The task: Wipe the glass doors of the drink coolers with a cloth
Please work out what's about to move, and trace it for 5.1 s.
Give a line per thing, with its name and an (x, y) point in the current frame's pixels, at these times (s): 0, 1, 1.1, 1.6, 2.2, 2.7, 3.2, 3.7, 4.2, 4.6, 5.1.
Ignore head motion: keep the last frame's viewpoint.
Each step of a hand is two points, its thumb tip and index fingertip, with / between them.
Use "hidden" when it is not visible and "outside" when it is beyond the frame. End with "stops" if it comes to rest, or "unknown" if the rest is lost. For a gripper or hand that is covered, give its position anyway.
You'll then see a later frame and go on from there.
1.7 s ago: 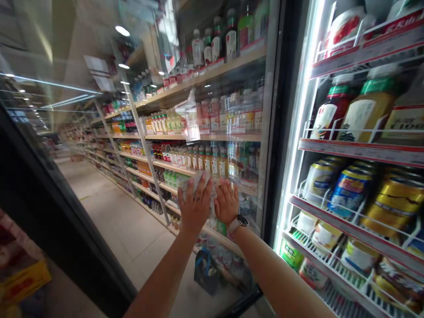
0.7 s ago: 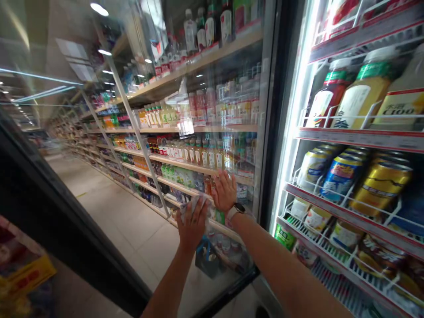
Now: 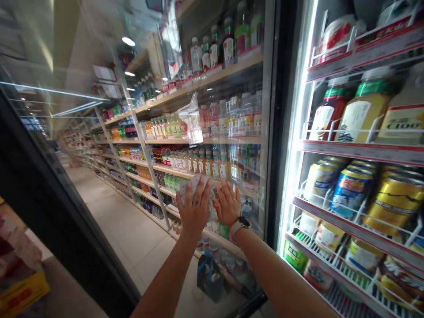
light gray cloth: (195, 192) (201, 200) (201, 206) (189, 227) (193, 242) (142, 194) (170, 244) (196, 199) (201, 216) (183, 179) (187, 188)
left hand: (206, 196)/(210, 182) (210, 205)/(214, 193) (210, 211)/(215, 200) (195, 227)/(204, 215) (200, 243)/(208, 232) (158, 200)/(159, 183) (177, 244)/(186, 230) (205, 204)/(211, 190) (203, 218)/(213, 206) (195, 185)/(199, 168) (196, 192)/(197, 176)
right hand: (218, 202)/(216, 186) (219, 202)/(217, 186) (219, 202)/(217, 186) (218, 203)/(216, 187) (219, 203)/(218, 187) (219, 203)/(217, 187) (220, 204)/(219, 189) (219, 203)/(218, 188) (219, 203)/(218, 186) (220, 202)/(216, 187) (206, 193)/(198, 178)

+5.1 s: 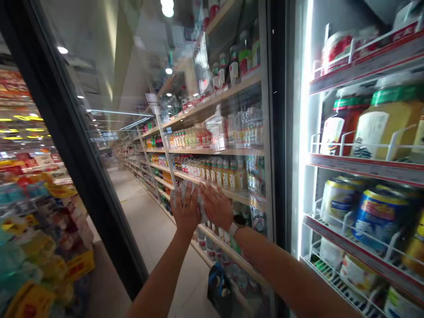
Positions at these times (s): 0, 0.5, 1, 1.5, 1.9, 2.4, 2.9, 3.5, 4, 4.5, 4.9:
light gray cloth: (187, 197) (189, 233) (179, 218) (170, 218) (181, 241) (174, 200) (176, 227) (168, 250) (133, 210) (151, 241) (183, 209)
left hand: (197, 201)/(196, 188) (192, 237)/(197, 222) (187, 219)/(181, 205) (180, 221)/(176, 205) (188, 242)/(187, 225) (186, 206)/(183, 190) (181, 228)/(182, 211) (177, 248)/(173, 233) (143, 208)/(130, 193) (161, 237)/(152, 223) (195, 208)/(193, 193)
right hand: (206, 203)/(199, 189) (205, 208)/(197, 195) (206, 210)/(197, 198) stops

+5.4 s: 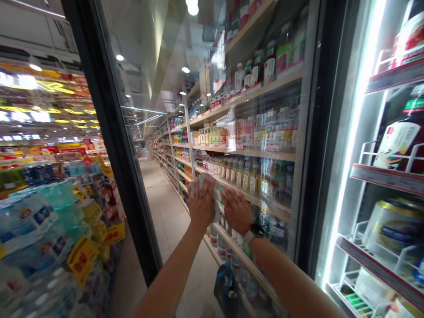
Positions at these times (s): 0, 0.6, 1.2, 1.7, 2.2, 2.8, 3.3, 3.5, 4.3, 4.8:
light gray cloth: (203, 192) (205, 214) (212, 185) (243, 230) (242, 179) (227, 242) (160, 240) (159, 248) outside outside
framed glass cooler door: (215, 168) (215, 168) (215, 168) (215, 168) (215, 168) (215, 168) (215, 168) (215, 168) (396, 260) hidden
left hand: (211, 197)/(213, 183) (213, 218)/(214, 205) (220, 189)/(221, 173) (247, 234)/(256, 225) (249, 186)/(255, 170) (227, 251)/(240, 244) (166, 239)/(179, 225) (163, 247)/(177, 233) unknown
right hand: (224, 205)/(219, 193) (223, 211)/(223, 196) (261, 200)/(259, 182) (260, 195)/(261, 179) (260, 196)/(259, 180) (262, 198)/(261, 181) (254, 215)/(259, 195) (221, 255)/(217, 231) unknown

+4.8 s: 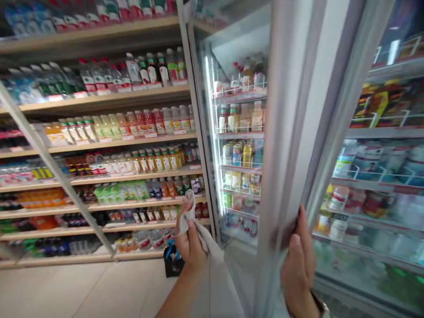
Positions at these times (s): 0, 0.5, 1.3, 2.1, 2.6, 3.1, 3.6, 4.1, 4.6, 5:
light gray cloth: (197, 228) (232, 195) (231, 148) (235, 150) (236, 151) (229, 149) (233, 153) (251, 144) (252, 147) (249, 166)
left hand: (189, 219)/(192, 205) (226, 191)/(224, 182) (239, 152)/(235, 143) (193, 192)/(198, 186) (199, 191)/(206, 188) (232, 159)/(230, 149) (236, 157)/(237, 150) (249, 150)/(243, 140) (231, 156)/(227, 147) (231, 158)/(227, 150)
right hand: (294, 234)/(301, 209) (310, 187)/(322, 172) (236, 160)/(235, 148) (227, 159)/(228, 152) (228, 160)/(230, 152) (234, 160)/(234, 150) (251, 153)/(250, 143) (252, 157)/(251, 146) (242, 153)/(243, 145) (244, 169)/(242, 164)

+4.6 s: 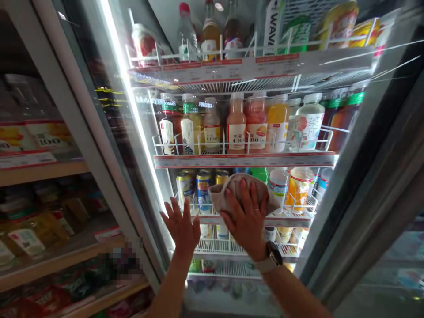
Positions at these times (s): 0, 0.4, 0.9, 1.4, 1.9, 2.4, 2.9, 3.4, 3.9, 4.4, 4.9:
light gray cloth: (244, 194) (236, 228) (225, 239) (210, 214) (211, 212) (208, 244) (203, 236) (204, 209) (206, 252) (200, 218) (202, 226)
left hand: (196, 214)/(186, 200) (196, 218)/(186, 204) (189, 225)/(184, 211) (179, 222)/(169, 208) (177, 222)/(165, 209) (173, 224)/(166, 210) (171, 226)/(165, 211) (173, 223)/(166, 210) stops
right hand: (223, 209)/(224, 191) (226, 236)/(222, 226) (214, 245)/(210, 234) (196, 224)/(197, 211) (195, 223)/(197, 211) (199, 251)/(197, 243) (192, 246)/(192, 234) (187, 222)/(190, 207) (200, 259)/(196, 246) (186, 231)/(187, 218) (188, 237)/(188, 224)

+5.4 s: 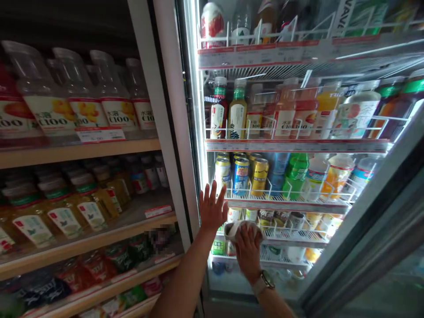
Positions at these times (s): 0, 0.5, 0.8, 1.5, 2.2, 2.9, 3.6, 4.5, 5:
light gray cloth: (244, 232) (262, 174) (246, 221) (251, 207) (253, 192) (257, 190) (263, 183) (260, 190) (252, 207)
left hand: (225, 201)/(224, 187) (225, 200)/(224, 186) (225, 213)/(223, 200) (227, 201)/(224, 186) (230, 198)/(224, 182) stops
right hand: (238, 239)/(233, 227) (243, 185)/(246, 167) (236, 227)/(231, 218) (239, 216)/(234, 203) (239, 201)/(238, 186) (241, 199)/(241, 182) (246, 192)/(248, 174) (240, 198)/(244, 180) (239, 212)/(235, 199)

